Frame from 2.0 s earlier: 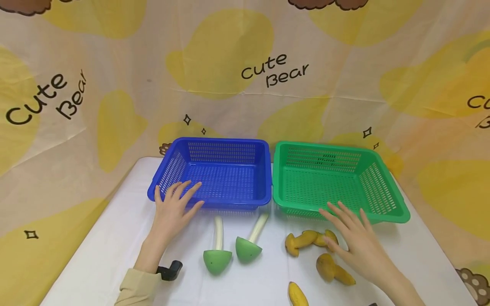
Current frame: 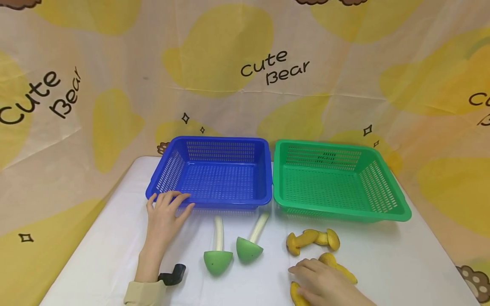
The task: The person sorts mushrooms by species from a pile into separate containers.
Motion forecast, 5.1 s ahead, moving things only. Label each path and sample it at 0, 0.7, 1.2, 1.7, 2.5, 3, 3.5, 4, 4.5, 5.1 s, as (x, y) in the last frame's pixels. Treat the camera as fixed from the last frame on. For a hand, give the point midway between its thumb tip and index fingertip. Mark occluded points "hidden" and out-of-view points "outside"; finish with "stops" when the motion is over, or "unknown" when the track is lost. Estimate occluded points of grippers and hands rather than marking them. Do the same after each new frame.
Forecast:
yellow toy mushroom: (299, 297) (300, 297) (299, 296) (297, 288) (289, 266) (281, 247) (271, 225) (259, 204) (251, 187) (243, 181)
right hand: (292, 282) (285, 293) (286, 296) (283, 286) (277, 262) (270, 243) (259, 223) (246, 201) (238, 184) (227, 179)

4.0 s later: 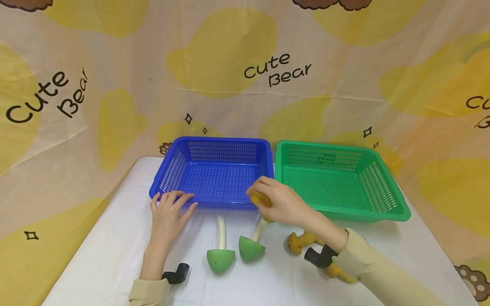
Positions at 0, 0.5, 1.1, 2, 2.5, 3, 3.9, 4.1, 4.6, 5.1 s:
yellow toy mushroom: (263, 202) (255, 187) (246, 181) (246, 190) (248, 191) stops
right hand: (250, 200) (242, 183) (230, 179) (232, 189) (232, 190) (235, 192) (251, 198) (255, 200) (270, 206) (281, 219)

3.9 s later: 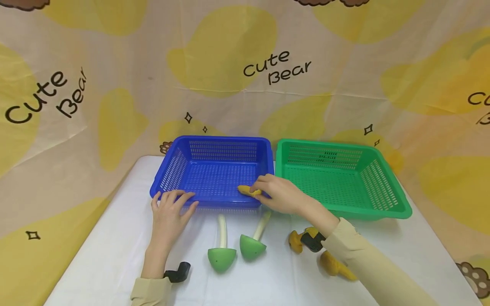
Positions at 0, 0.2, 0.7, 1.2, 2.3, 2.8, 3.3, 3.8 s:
right hand: (252, 196) (255, 199) (270, 205) (281, 217) (298, 239) stops

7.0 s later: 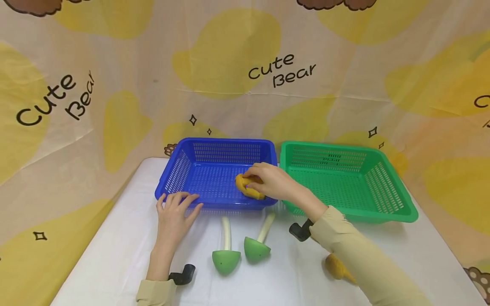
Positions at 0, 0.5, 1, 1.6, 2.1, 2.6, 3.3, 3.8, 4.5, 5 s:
yellow toy mushroom: (247, 182) (238, 182) (238, 187) (235, 193) stops
right hand: (243, 183) (234, 183) (233, 189) (232, 191) (237, 187) (242, 188) (256, 202) (280, 211) (313, 235) (327, 248)

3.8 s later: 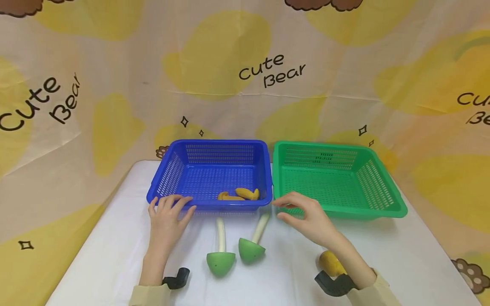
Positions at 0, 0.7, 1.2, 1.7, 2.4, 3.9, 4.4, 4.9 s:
yellow toy mushroom: (332, 264) (332, 264) (332, 264) (332, 264) (336, 266) (309, 237) (290, 215) (270, 197)
right hand: (273, 211) (306, 234) (320, 247) (327, 257) (324, 264) (299, 236) (280, 215) (262, 197)

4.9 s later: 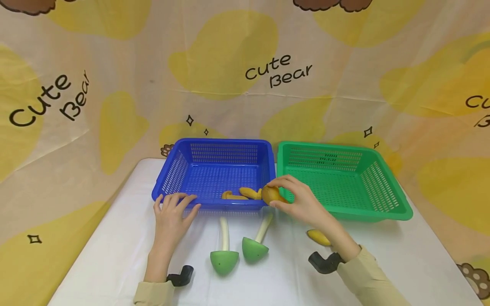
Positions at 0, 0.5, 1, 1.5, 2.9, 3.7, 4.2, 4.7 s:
yellow toy mushroom: (274, 196) (258, 184) (248, 176) (247, 178) stops
right hand: (266, 196) (250, 183) (240, 176) (240, 174) (259, 187) (281, 207) (299, 219) (310, 229)

